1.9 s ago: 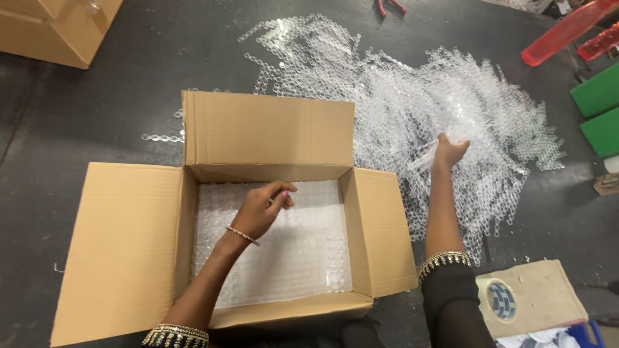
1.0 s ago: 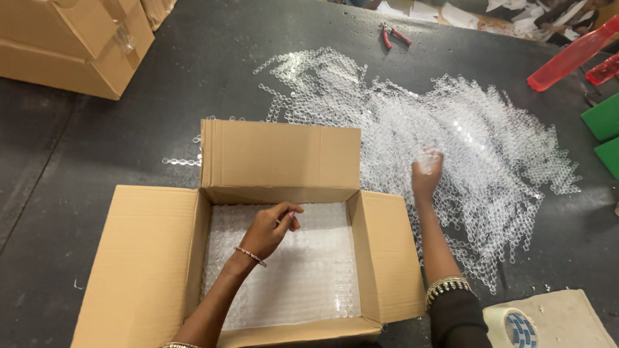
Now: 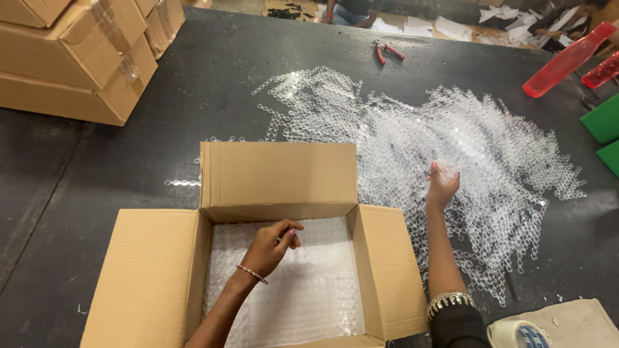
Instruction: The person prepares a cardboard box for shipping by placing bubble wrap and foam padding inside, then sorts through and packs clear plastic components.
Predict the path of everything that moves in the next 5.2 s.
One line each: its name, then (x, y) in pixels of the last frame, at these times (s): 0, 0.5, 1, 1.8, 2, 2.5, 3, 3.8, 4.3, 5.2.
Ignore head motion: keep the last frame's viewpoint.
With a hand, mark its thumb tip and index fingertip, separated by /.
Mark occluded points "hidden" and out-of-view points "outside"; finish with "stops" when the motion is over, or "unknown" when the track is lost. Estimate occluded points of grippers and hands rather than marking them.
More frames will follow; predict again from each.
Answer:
bunch of clear plastic ring strips: (446, 171) (430, 179) (438, 185) (437, 176) (418, 187) (298, 321) outside outside outside outside
left hand: (293, 231)/(300, 229) (295, 228)/(303, 227) (298, 224)/(305, 223) (299, 224)/(306, 223) (299, 221)/(306, 218) (284, 247)/(308, 231) (296, 321)/(311, 305) (284, 322)/outside (297, 342)/outside outside
right hand: (431, 164)/(438, 164) (425, 173)/(429, 170) (429, 175)/(447, 175) (446, 153)/(444, 159) (416, 160)/(415, 165) (280, 316)/(278, 316) outside outside outside outside

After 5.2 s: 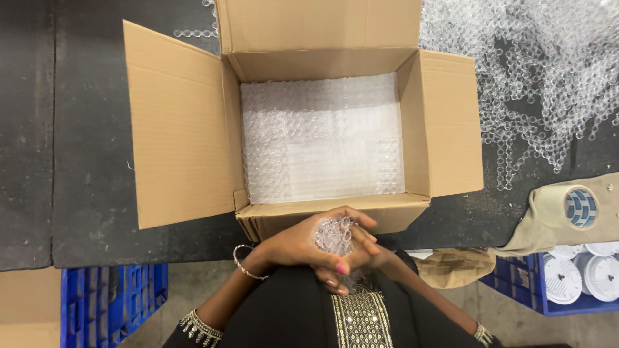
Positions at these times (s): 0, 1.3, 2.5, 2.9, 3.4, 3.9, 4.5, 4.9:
bunch of clear plastic ring strips: (335, 240) (330, 213) (350, 250) (343, 225) (210, 154) (224, 127) (361, 102) (364, 100)
left hand: (346, 268)/(370, 228) (338, 169)/(346, 178) (372, 249)/(373, 248) (360, 207)/(367, 204) (222, 137)/(223, 125) (240, 112)/(242, 104) (373, 93)/(376, 95) (377, 95)/(368, 99)
right hand: (344, 274)/(333, 276) (384, 171)/(348, 154) (367, 215)/(320, 194) (427, 133)/(398, 131) (322, 232)/(320, 195) (242, 248)/(208, 217) (235, 244)/(225, 229) (225, 239)/(212, 223)

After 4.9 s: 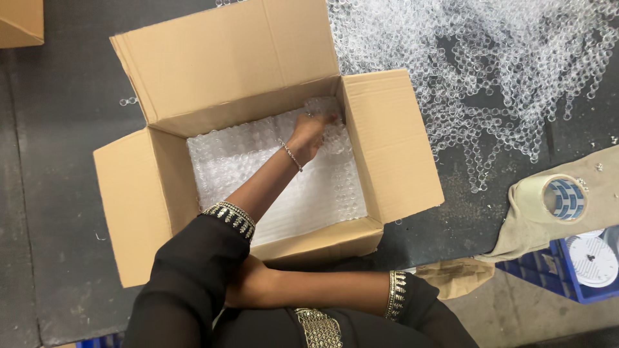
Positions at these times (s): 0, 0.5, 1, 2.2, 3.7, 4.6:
bunch of clear plastic ring strips: (326, 122) (325, 121) (308, 121) (288, 129) hidden hidden
left hand: (336, 115)/(331, 119) (335, 116)/(326, 112) (321, 123)/(316, 118) (287, 136)/(280, 109) (336, 171)/(343, 131) (296, 172)/(315, 139)
right hand: (210, 288)/(197, 274) (209, 288)/(193, 269) (206, 287)/(196, 276) (203, 296)/(201, 280) (208, 298)/(209, 282) (209, 303)/(174, 274)

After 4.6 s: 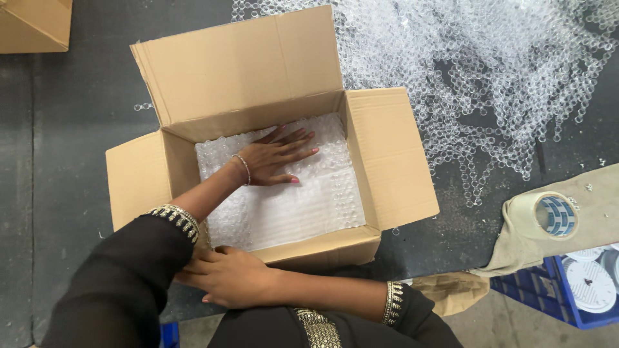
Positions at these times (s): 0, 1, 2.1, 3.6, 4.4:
bunch of clear plastic ring strips: hidden hidden hidden (404, 16) (332, 107)
left hand: (298, 181)/(317, 151) (318, 177)/(331, 142) (241, 163)/(254, 162) (197, 150)/(220, 155) (255, 170)/(263, 126)
right hand: (206, 305)/(174, 274) (208, 298)/(191, 274) (398, 50)/(409, 35) outside/(393, 8) (337, 121)/(326, 123)

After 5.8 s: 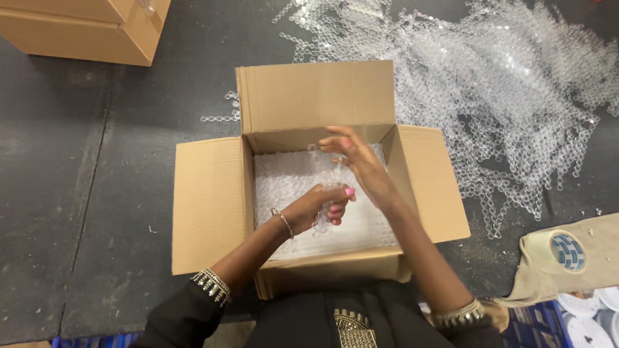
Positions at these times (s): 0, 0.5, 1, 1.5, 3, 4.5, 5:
bunch of clear plastic ring strips: (328, 191) (326, 205) (337, 267) (333, 279) (345, 226) (333, 230) (320, 236)
left hand: (349, 192)/(351, 201) (341, 187)/(342, 198) (357, 259)/(356, 273) (357, 280)/(360, 286) (355, 216)/(355, 218) (337, 222)/(338, 223) (326, 229)/(326, 224)
right hand: (348, 143)/(330, 133) (324, 162)/(312, 159) (344, 226)/(312, 214) (332, 256)/(305, 251) (330, 280)/(326, 249) (333, 284)/(328, 251) (350, 258)/(344, 239)

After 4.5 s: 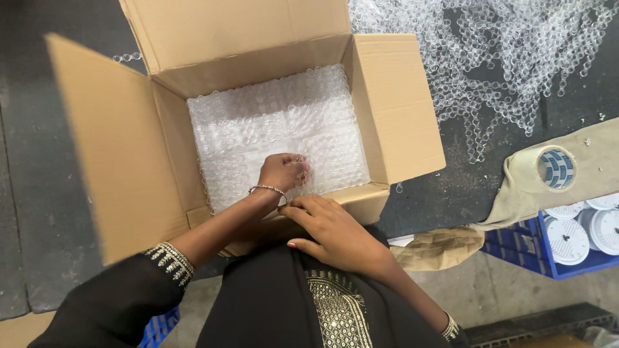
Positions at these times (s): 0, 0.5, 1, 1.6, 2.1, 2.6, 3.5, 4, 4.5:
bunch of clear plastic ring strips: (301, 174) (288, 180) (297, 177) hidden hidden hidden hidden hidden hidden
left hand: (303, 165)/(306, 164) (293, 172)/(294, 165) (302, 177)/(301, 176) (308, 150)/(314, 142) (313, 153)/(317, 143) (309, 144)/(316, 136) (309, 141)/(314, 138) (309, 131)/(313, 128) (308, 134)/(313, 129)
right hand: (290, 246)/(283, 209) (306, 216)/(300, 193) (345, 135)/(335, 127) (342, 132)/(331, 129) (331, 141)/(323, 133) (357, 181)/(353, 160) (323, 192)/(325, 174) (347, 201)/(350, 185) (380, 187)/(386, 173)

